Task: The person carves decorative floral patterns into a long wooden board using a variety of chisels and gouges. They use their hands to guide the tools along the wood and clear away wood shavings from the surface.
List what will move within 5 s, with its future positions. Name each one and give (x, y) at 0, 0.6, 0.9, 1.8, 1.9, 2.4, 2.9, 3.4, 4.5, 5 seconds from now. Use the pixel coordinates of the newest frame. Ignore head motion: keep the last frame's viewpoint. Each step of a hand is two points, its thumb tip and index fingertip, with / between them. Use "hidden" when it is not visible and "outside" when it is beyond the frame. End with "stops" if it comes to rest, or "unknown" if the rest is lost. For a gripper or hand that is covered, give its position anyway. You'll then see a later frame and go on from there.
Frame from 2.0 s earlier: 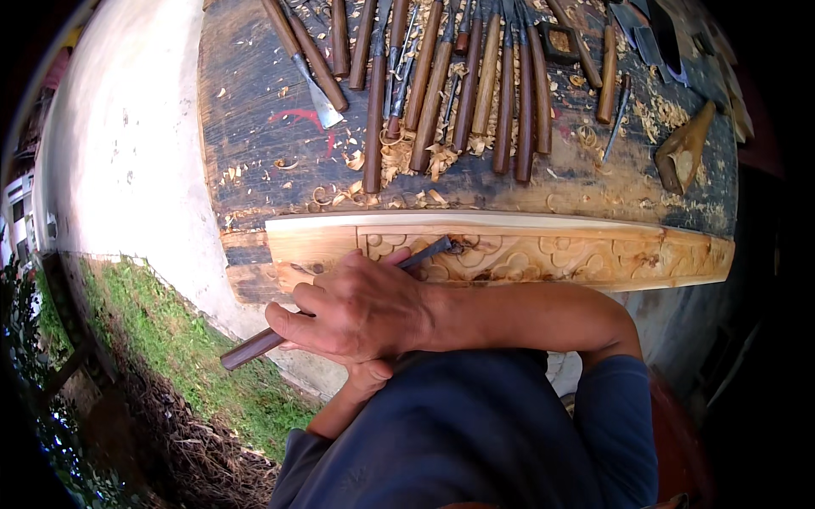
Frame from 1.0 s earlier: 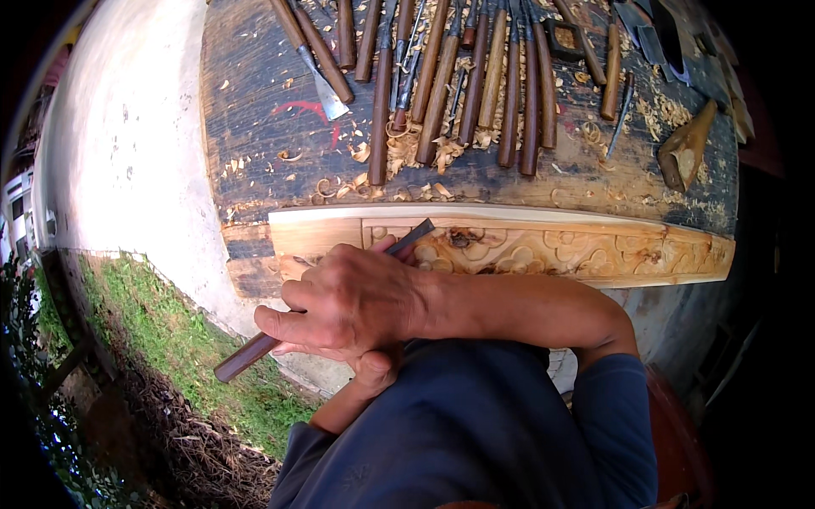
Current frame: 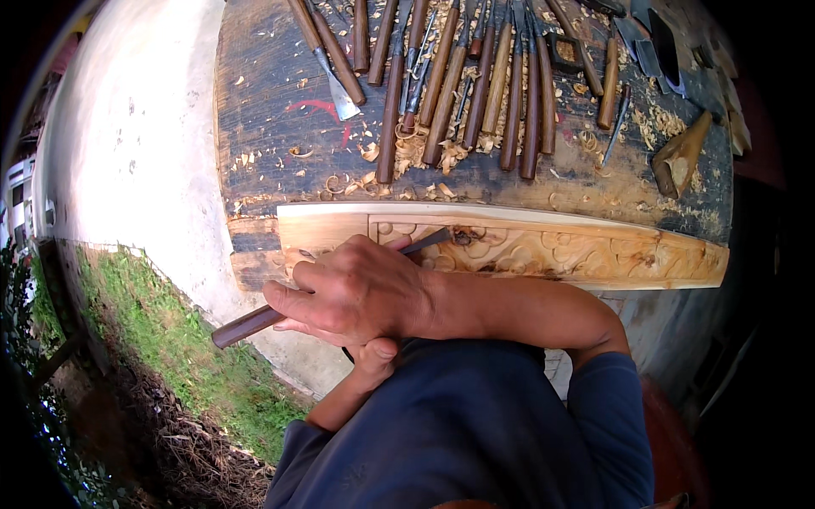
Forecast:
flat chisel with dark wooden handle: (331, 288) (626, 310) (556, 317) (533, 271) (535, 282) (664, 159) (619, 132) (550, 332) (513, 356) (509, 363)
long carved wooden board: (532, 247) (532, 247) (532, 247) (532, 247) (532, 247) (543, 249) (569, 241) (611, 237) (600, 245) (600, 245)
left hand: (362, 353)/(366, 253) (500, 296)/(501, 275) (498, 287)/(506, 267) (478, 268)/(494, 231) (480, 278)/(501, 245) (390, 241)/(357, 214) (410, 275)/(359, 195) (472, 271)/(424, 195) (482, 303)/(510, 291) (483, 306)/(506, 296)
right hand: (299, 319)/(275, 290) (667, 339)/(611, 237) (562, 332)/(555, 286) (551, 276)/(533, 253) (557, 295)/(534, 265) (672, 152)/(654, 128) (605, 114)/(605, 100) (516, 341)/(553, 298) (506, 365)/(511, 340) (506, 368)/(504, 345)

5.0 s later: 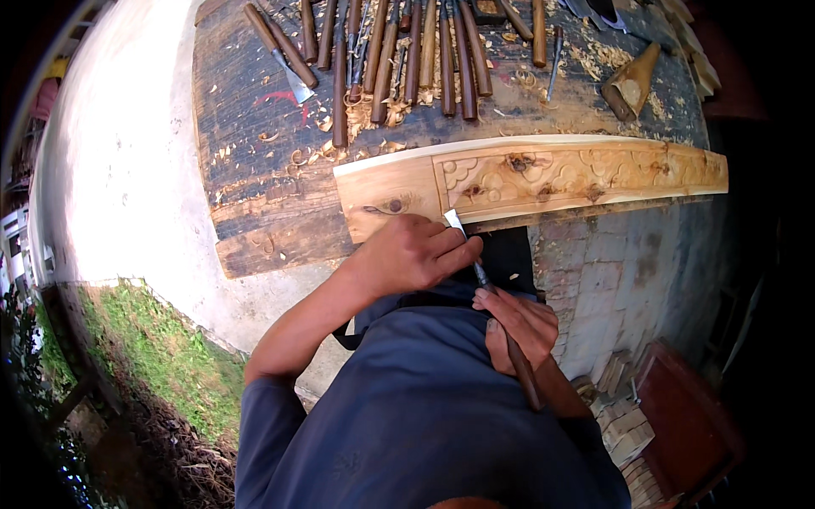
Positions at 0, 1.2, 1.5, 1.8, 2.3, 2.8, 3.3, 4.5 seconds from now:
flat chisel with dark wooden handle: (497, 310) (491, 300) (491, 298) (492, 297) (491, 295) (492, 292) (496, 295) (488, 283)
right hand: (494, 317)/(485, 290) (485, 309)/(477, 302) (485, 309)/(477, 301) (487, 310)/(479, 301) (484, 306)/(478, 297) (487, 305)/(477, 295) (496, 305)/(492, 266) (484, 289)/(471, 278)

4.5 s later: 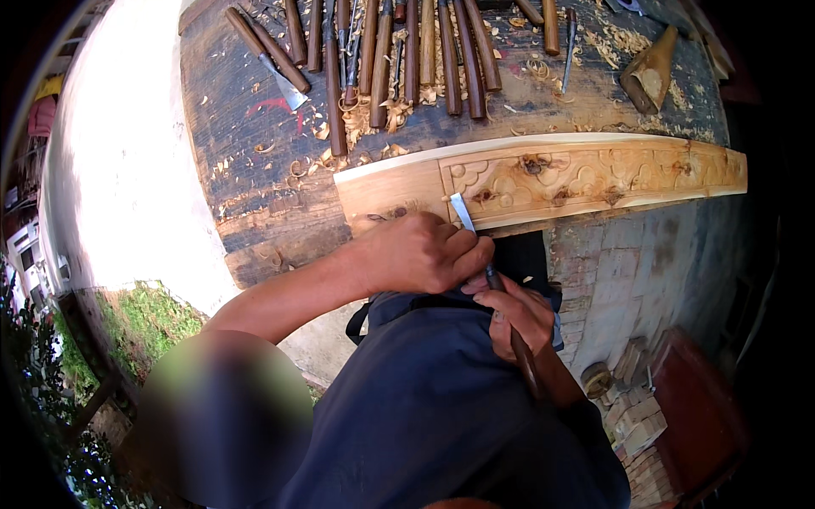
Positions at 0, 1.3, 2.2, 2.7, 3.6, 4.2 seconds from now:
right hand: (496, 302)/(482, 292) (501, 301)/(487, 294) (508, 312)/(492, 298) (504, 311)/(489, 295) (498, 294)/(484, 276) (505, 319)/(490, 306)

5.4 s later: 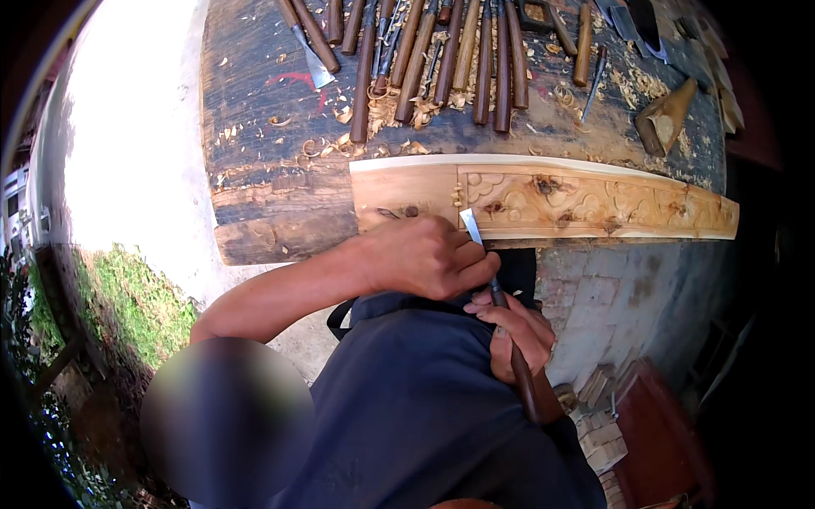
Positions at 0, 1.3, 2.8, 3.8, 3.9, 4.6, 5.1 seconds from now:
flat chisel with dark wooden handle: (503, 312) (501, 296) (663, 116) (532, 315) (514, 319) (502, 321) (502, 316)
left hand: (464, 272)/(488, 257) (468, 269)/(482, 246) (418, 184)/(408, 153) (473, 274)/(521, 264) (470, 273)/(517, 260) (470, 275)/(495, 263) (468, 275)/(492, 258)
right hand: (498, 318)/(485, 307) (497, 310)/(482, 294) (649, 71)/(614, 58) (515, 322)/(521, 293) (505, 324)/(506, 299) (494, 326)/(488, 308) (493, 321)/(486, 306)

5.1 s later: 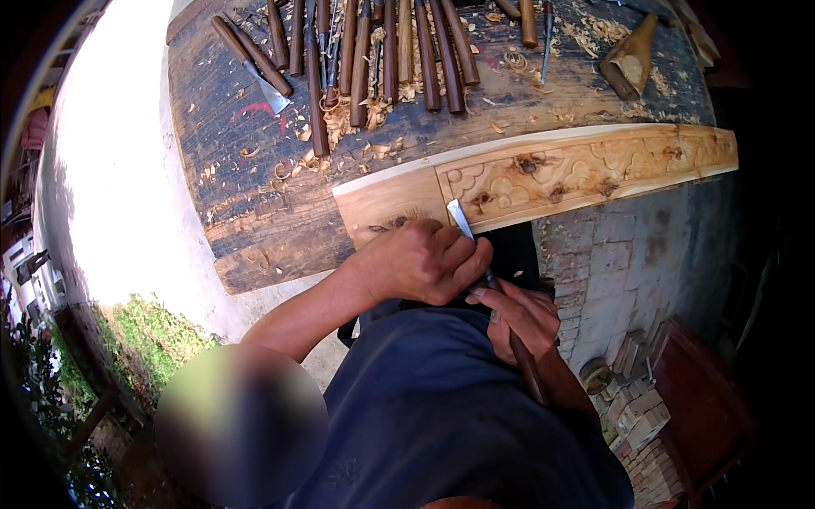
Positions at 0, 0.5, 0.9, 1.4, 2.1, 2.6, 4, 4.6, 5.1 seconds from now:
flat chisel with dark wooden handle: (500, 299) (497, 283) (510, 302) (506, 297) (505, 298) (500, 291) (507, 288) (505, 279) (510, 280)
left hand: (459, 263)/(479, 241) (460, 252)/(478, 226) (463, 263)/(487, 244) (464, 258)/(482, 240) (469, 256)/(480, 240) (464, 263)/(473, 236) (467, 255)/(484, 234) (466, 254)/(484, 227) (470, 253)/(485, 223)
right hand: (492, 305)/(482, 291) (493, 287)/(480, 272) (511, 304)/(494, 289) (507, 299)/(490, 285) (499, 299)/(485, 289) (495, 294)/(481, 283) (508, 294)/(491, 282) (501, 284)/(488, 274) (503, 283)/(489, 274)

